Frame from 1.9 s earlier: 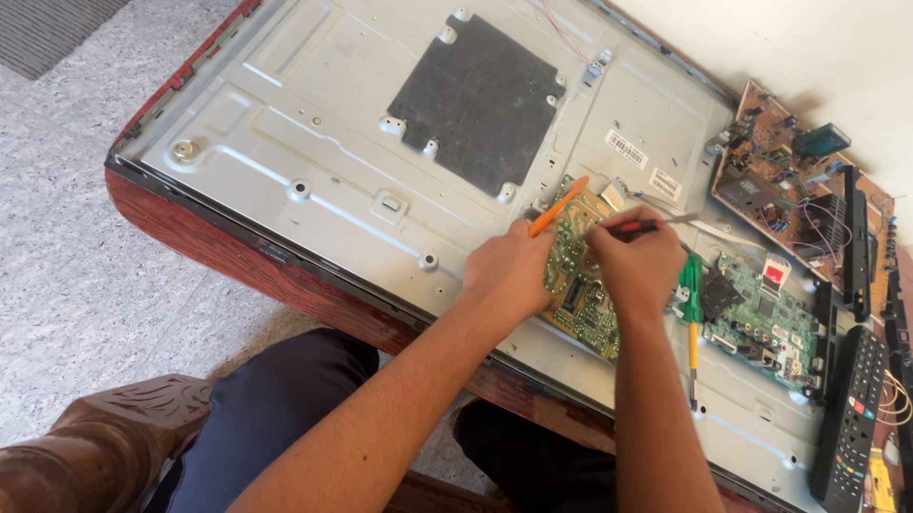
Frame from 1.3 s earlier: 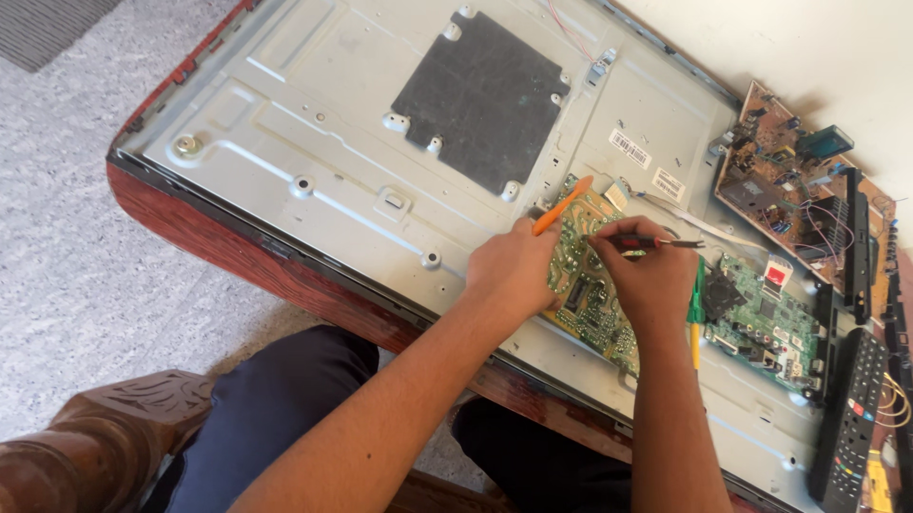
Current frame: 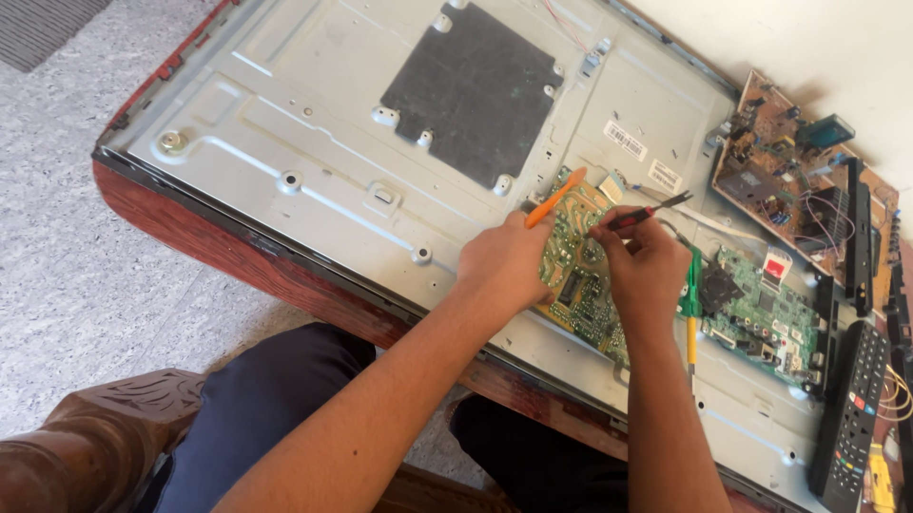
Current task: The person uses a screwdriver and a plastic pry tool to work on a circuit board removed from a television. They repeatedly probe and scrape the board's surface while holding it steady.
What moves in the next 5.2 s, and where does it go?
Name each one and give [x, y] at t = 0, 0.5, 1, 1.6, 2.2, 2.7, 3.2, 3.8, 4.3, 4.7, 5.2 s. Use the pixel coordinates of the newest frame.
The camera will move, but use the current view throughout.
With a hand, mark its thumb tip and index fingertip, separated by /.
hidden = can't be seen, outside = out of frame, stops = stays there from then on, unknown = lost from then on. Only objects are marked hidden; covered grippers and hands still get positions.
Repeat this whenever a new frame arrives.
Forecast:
red and black metal-tipped scraper tool: [633, 218] [629, 215] [622, 210] [621, 213] [619, 211] [610, 202] stops
right hand: [597, 228]/[604, 222] [595, 228]/[603, 222] [594, 222]/[602, 217] [588, 228]/[594, 224] [590, 227]/[595, 222] [582, 217]/[593, 215] [588, 218]/[599, 209] [591, 214]/[598, 210] [581, 222]/[592, 214] [580, 219]/[590, 210] [587, 213]/[602, 206]

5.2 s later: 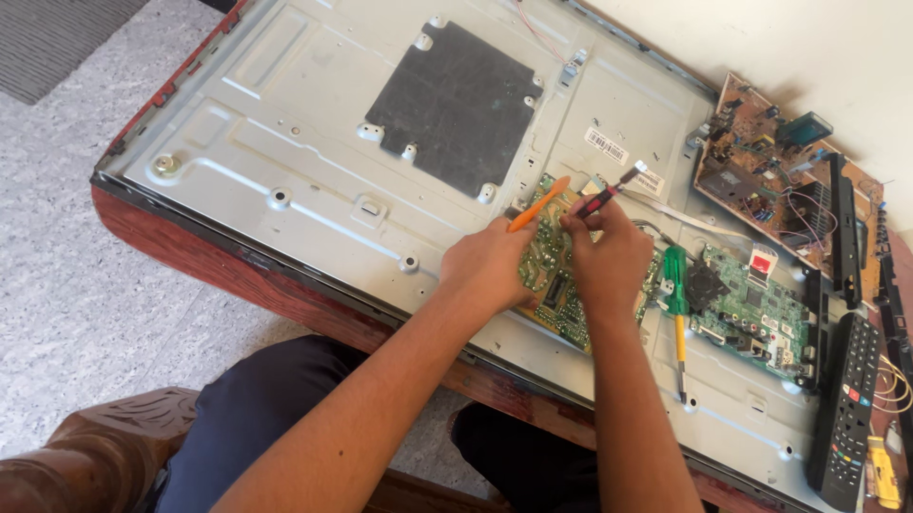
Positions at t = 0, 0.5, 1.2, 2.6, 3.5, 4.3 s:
orange plastic pry tool: [538, 205] [541, 205] [544, 206] [538, 212] [520, 205] [581, 253]
red and black metal-tipped scraper tool: [595, 204] [599, 204] [598, 205] [691, 212] [726, 232] [690, 236]
left hand: [534, 310]/[533, 224] [536, 310]/[536, 223] [537, 311]/[536, 224] [529, 265]/[546, 203] [472, 241]/[514, 202] [513, 264]/[568, 241]
right hand: [571, 213]/[584, 207] [567, 226]/[577, 216] [570, 224]/[582, 213] [636, 212]/[649, 208] [668, 230]/[683, 231] [649, 232]/[653, 223]

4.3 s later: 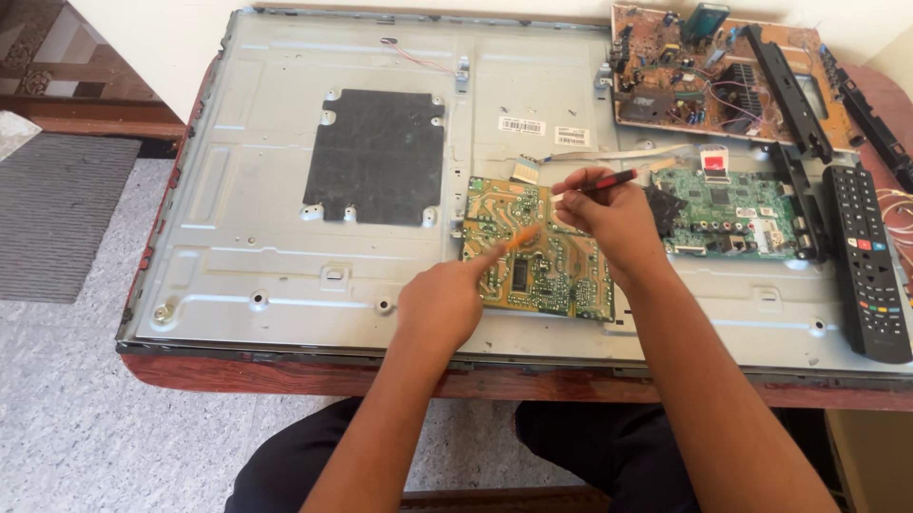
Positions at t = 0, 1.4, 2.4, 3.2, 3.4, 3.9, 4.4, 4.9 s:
orange plastic pry tool: [514, 242] [460, 210] stops
red and black metal-tipped scraper tool: [606, 182] [522, 196] [508, 200] [519, 195] stops
left hand: [457, 279]/[499, 236] [503, 294]/[464, 224] stops
right hand: [568, 195]/[569, 186] [517, 214]/[514, 203] [509, 212]/[507, 203] [512, 216]/[515, 202] [513, 211]/[518, 200] [510, 211]/[511, 198] [509, 209]/[519, 200] [513, 215]/[518, 201]

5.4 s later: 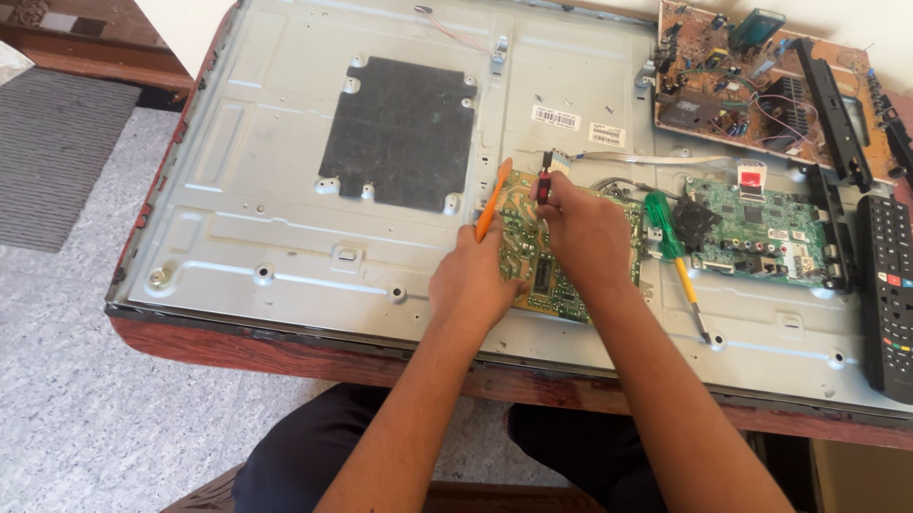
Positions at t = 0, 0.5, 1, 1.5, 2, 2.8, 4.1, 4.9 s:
orange plastic pry tool: [494, 201] [494, 202] [495, 201] [494, 202] [495, 201] [495, 201] [494, 204] [520, 212]
red and black metal-tipped scraper tool: [544, 188] [539, 192] [542, 193] [540, 191] [548, 191] [539, 191] [534, 188] [619, 168]
left hand: [525, 291]/[496, 218] [527, 293]/[496, 219] [524, 292]/[496, 219] [524, 292]/[495, 219] [524, 292]/[496, 219] [523, 292]/[494, 218] [525, 294]/[497, 221] [500, 270]/[511, 206]
right hand: [541, 208]/[551, 198] [537, 205]/[546, 194] [532, 212]/[538, 199] [538, 203]/[548, 191] [533, 212]/[538, 196] [530, 210]/[533, 196] [528, 204]/[533, 188] [581, 188]/[602, 173]

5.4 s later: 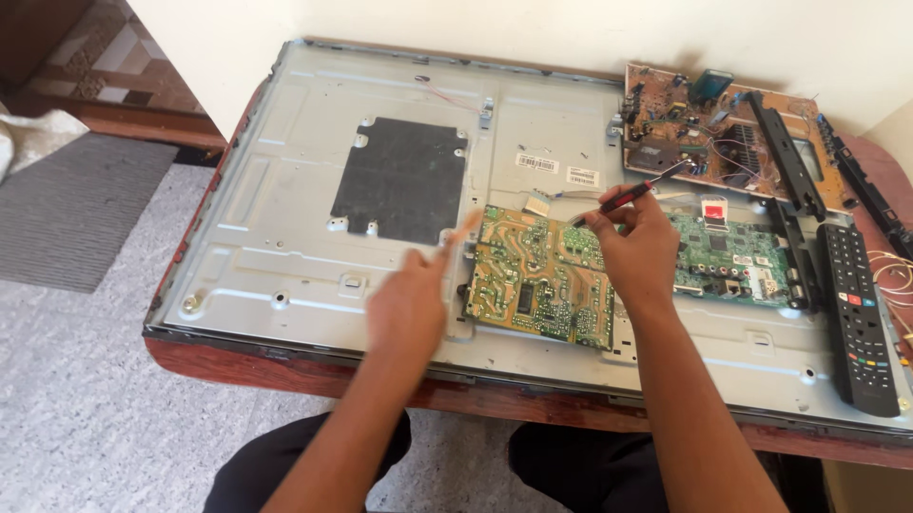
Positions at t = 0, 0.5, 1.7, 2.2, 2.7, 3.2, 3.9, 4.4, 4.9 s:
red and black metal-tipped scraper tool: [625, 198] [621, 201] [548, 218] [522, 216] [533, 218] [528, 221] [529, 221] [541, 227] [534, 226]
left hand: [426, 292]/[445, 240] [413, 276]/[438, 242] [463, 285]/[458, 245] [499, 299]/[468, 244] [498, 299]/[469, 238] [494, 297]/[464, 237] stops
right hand: [588, 217]/[605, 203] [588, 220]/[605, 205] [529, 239]/[538, 226] [517, 229]/[520, 214] [524, 232]/[527, 221] [516, 239]/[519, 228] [516, 233]/[519, 225] [525, 247]/[530, 236] [527, 241]/[531, 231]

